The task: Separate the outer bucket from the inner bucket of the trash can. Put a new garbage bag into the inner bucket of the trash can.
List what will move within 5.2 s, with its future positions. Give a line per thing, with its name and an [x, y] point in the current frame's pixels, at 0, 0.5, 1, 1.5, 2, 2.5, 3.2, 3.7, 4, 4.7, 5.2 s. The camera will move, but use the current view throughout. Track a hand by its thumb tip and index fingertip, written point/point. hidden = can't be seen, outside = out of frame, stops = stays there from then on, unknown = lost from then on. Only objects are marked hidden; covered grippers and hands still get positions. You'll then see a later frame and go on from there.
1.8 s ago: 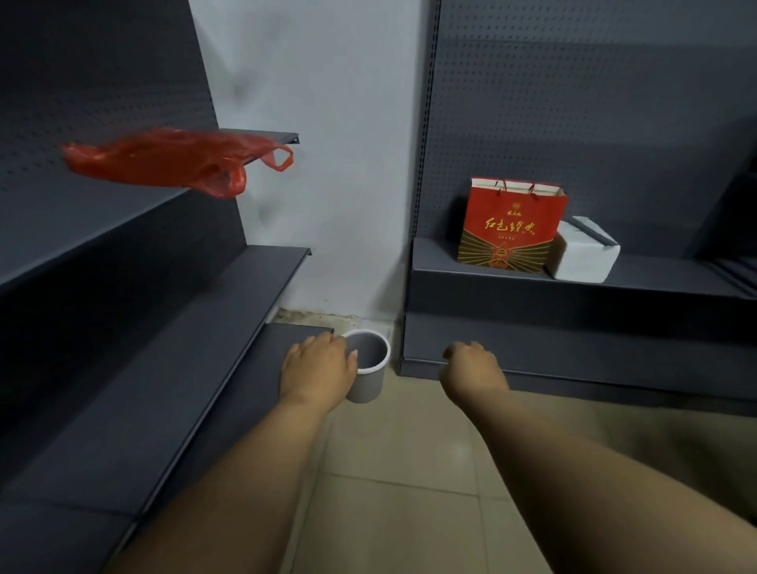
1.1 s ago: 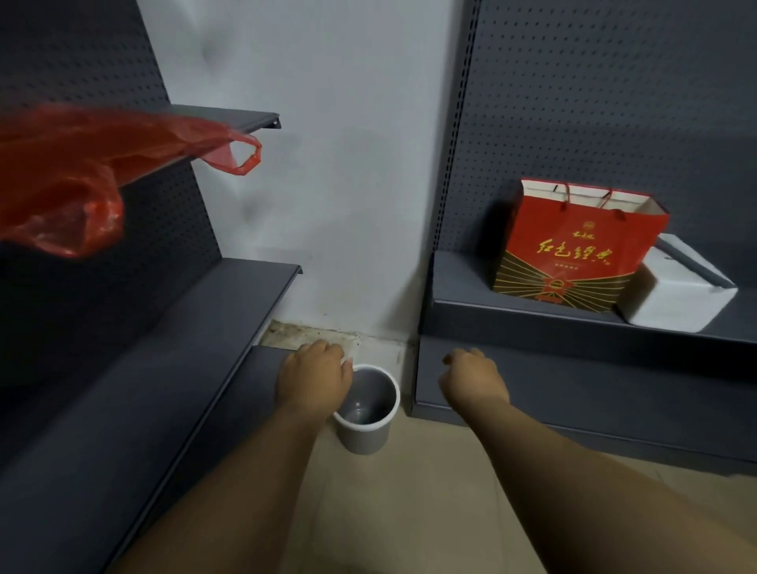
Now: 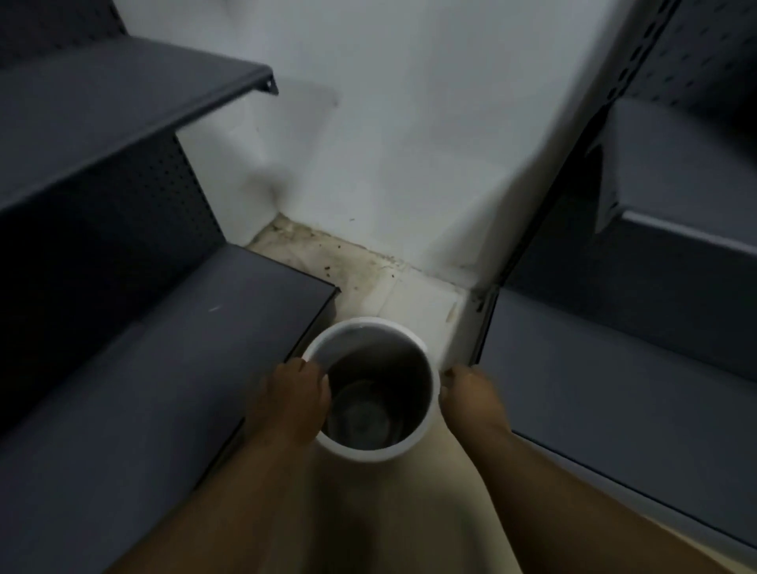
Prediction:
white plastic trash can ring: [369, 388] [369, 388] [369, 389] [367, 381] [433, 372] [518, 447] [473, 518] [457, 490] [452, 484] stops
left hand: [325, 367]/[321, 371] [314, 386]/[310, 386] [305, 388]/[303, 386] [305, 382]/[302, 374] [365, 366]/[369, 362] [415, 366]/[412, 379] [396, 375]/[383, 352] [386, 381]/[372, 356] [385, 379]/[372, 355] [367, 360]/[354, 344] [313, 187]/[288, 204]
right hand: [446, 389]/[444, 381] [426, 381]/[431, 387] [434, 383]/[434, 391] [436, 381]/[434, 387] [504, 373]/[507, 378] [578, 437]/[577, 441] [506, 464]/[503, 455] [511, 461]/[509, 451] [509, 464]/[507, 456] [465, 351]/[466, 334] [461, 153]/[445, 136]

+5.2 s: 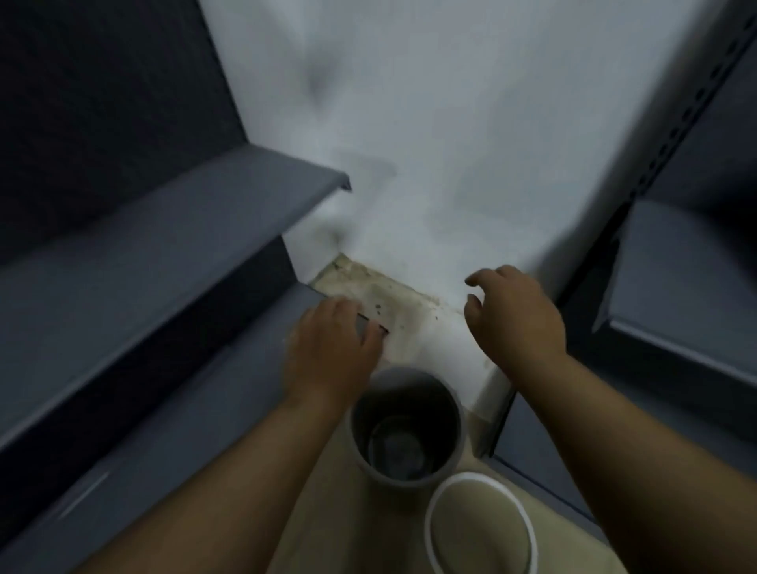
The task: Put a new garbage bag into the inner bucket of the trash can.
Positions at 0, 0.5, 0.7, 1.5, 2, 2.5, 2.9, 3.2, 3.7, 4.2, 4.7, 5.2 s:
red plastic garbage bag: hidden hidden hidden hidden hidden hidden outside [451, 160] [418, 315] [404, 380] [396, 415] [398, 426]

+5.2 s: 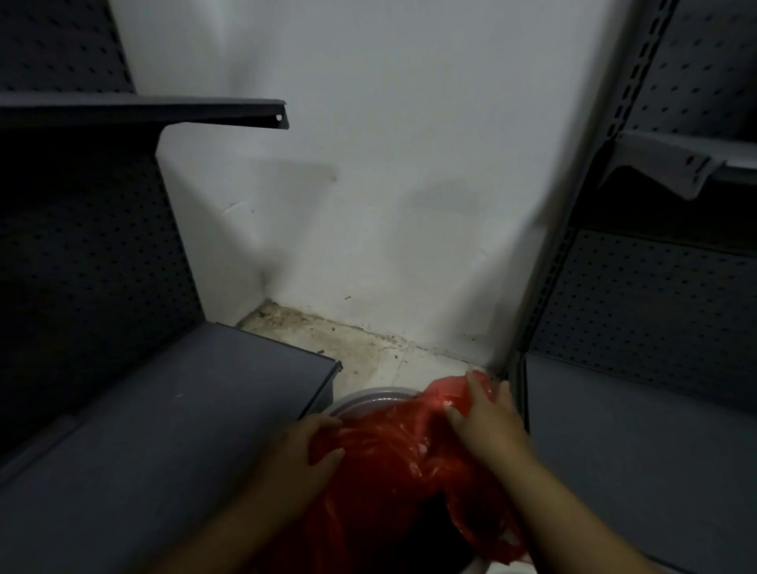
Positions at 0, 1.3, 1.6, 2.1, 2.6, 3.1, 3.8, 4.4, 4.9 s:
red plastic garbage bag: [390, 479] [370, 489] [376, 473] [403, 464] [397, 453] [378, 437] [391, 457] [393, 461] [397, 462]
left hand: [345, 442]/[349, 418] [287, 393]/[298, 383] [295, 398]/[306, 384] [415, 430]/[429, 422] [394, 421]/[392, 377] [376, 409]/[379, 377] [370, 415]/[373, 386] [378, 409]/[376, 368] [379, 414]/[374, 367]
right hand: [444, 400]/[466, 366] [430, 499]/[416, 470] [466, 424]/[464, 435] [496, 392]/[492, 398] [484, 392]/[489, 396] [375, 454]/[375, 440] [421, 439]/[439, 392] [432, 413]/[454, 378] [446, 400]/[451, 394]

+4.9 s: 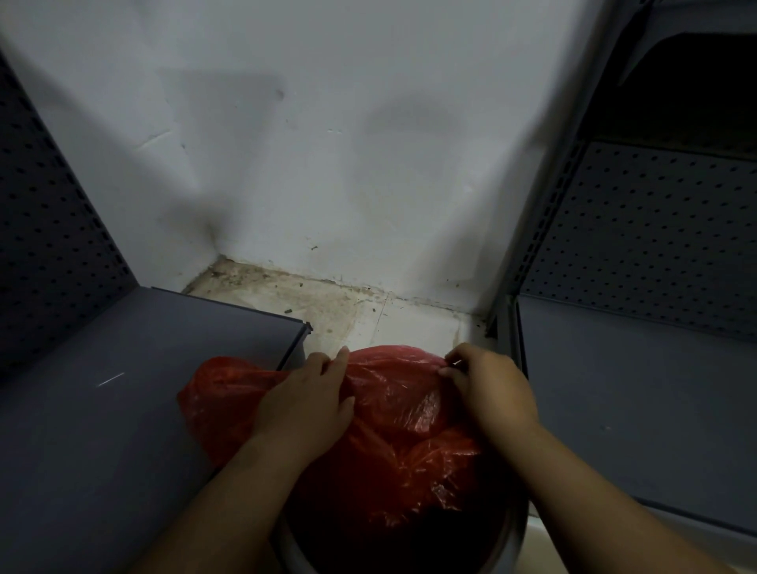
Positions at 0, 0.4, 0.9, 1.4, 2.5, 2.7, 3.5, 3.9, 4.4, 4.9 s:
red plastic garbage bag: [384, 440] [391, 448] [392, 458] [378, 430] [389, 461] [390, 473] stops
left hand: [358, 386]/[348, 329] [352, 397]/[341, 337] [327, 416]/[303, 359] [309, 438]/[274, 374] [361, 554]/[351, 552] outside [346, 394]/[344, 396] [352, 385]/[346, 336] [345, 377]/[341, 337] [343, 380]/[335, 336]
right hand: [440, 361]/[444, 352] [450, 359]/[456, 387] [452, 380]/[450, 391] [463, 368]/[462, 383] [454, 546]/[474, 527] outside [479, 408]/[491, 393] [452, 367]/[452, 355] [429, 399]/[437, 387] [420, 378]/[458, 408]

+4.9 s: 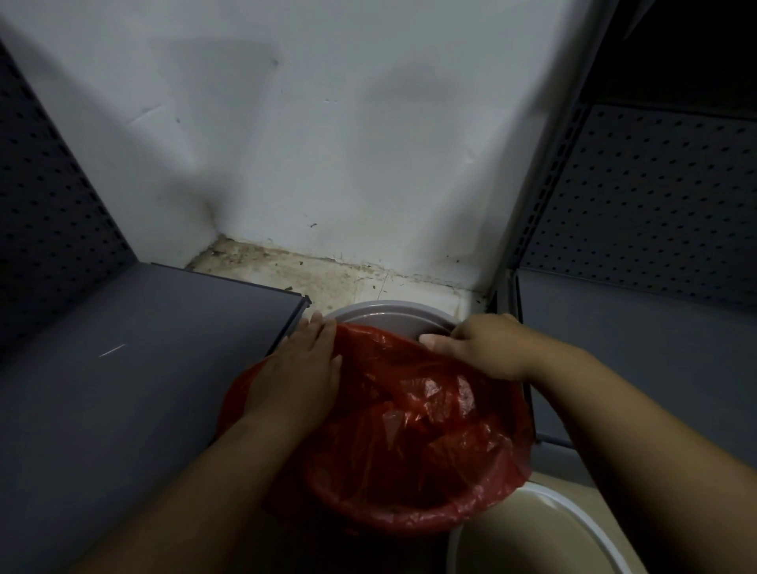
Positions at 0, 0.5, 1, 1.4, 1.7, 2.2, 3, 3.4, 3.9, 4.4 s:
red plastic garbage bag: [388, 428] [392, 418] [395, 413] [394, 412] [386, 408] [379, 422] [381, 436] [383, 436] [376, 438] [375, 435]
left hand: [340, 346]/[331, 304] [346, 341]/[339, 300] [346, 309]/[343, 301] [334, 292]/[334, 303] [329, 276]/[324, 288] [312, 303]/[305, 324] [253, 372]/[288, 356] [334, 348]/[330, 321] [330, 325]/[315, 334] [317, 303]/[313, 313]
right hand: [415, 341]/[453, 371] [451, 305]/[459, 308] [446, 292]/[451, 300] [438, 296]/[443, 311] [435, 290]/[445, 309] [451, 311]/[465, 339] [497, 353]/[458, 360] [435, 327]/[428, 301] [415, 324]/[426, 316] [415, 304]/[424, 312]

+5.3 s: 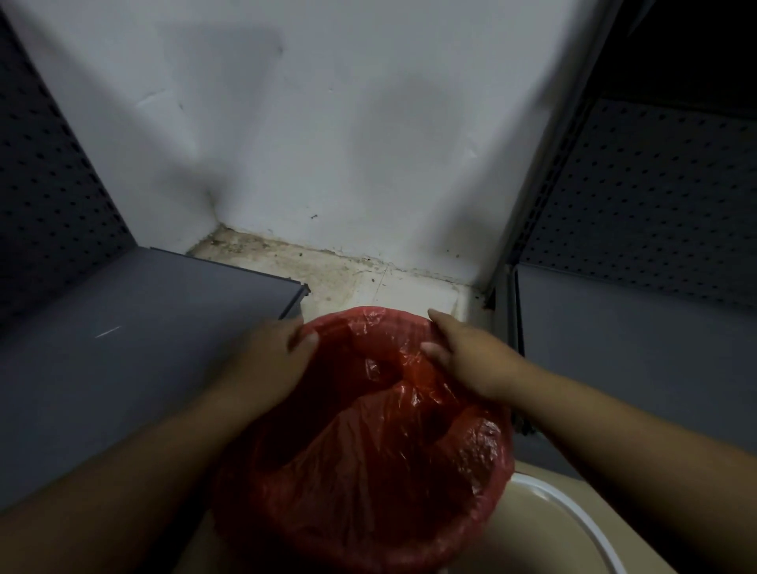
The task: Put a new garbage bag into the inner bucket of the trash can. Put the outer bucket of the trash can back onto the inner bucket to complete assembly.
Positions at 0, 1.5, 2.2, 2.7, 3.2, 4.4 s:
white plastic trash can ring: [539, 535] [539, 535] outside outside outside [376, 395]
left hand: [315, 327]/[308, 314] [508, 410]/[467, 416] [491, 378]/[455, 372] [485, 379]/[441, 367] [446, 367]/[410, 367] [276, 329]/[301, 334]
right hand: [420, 340]/[424, 308] [579, 473]/[577, 486] [592, 549]/[584, 542] [603, 529]/[591, 500] [619, 476]/[582, 449] [483, 352]/[477, 338]

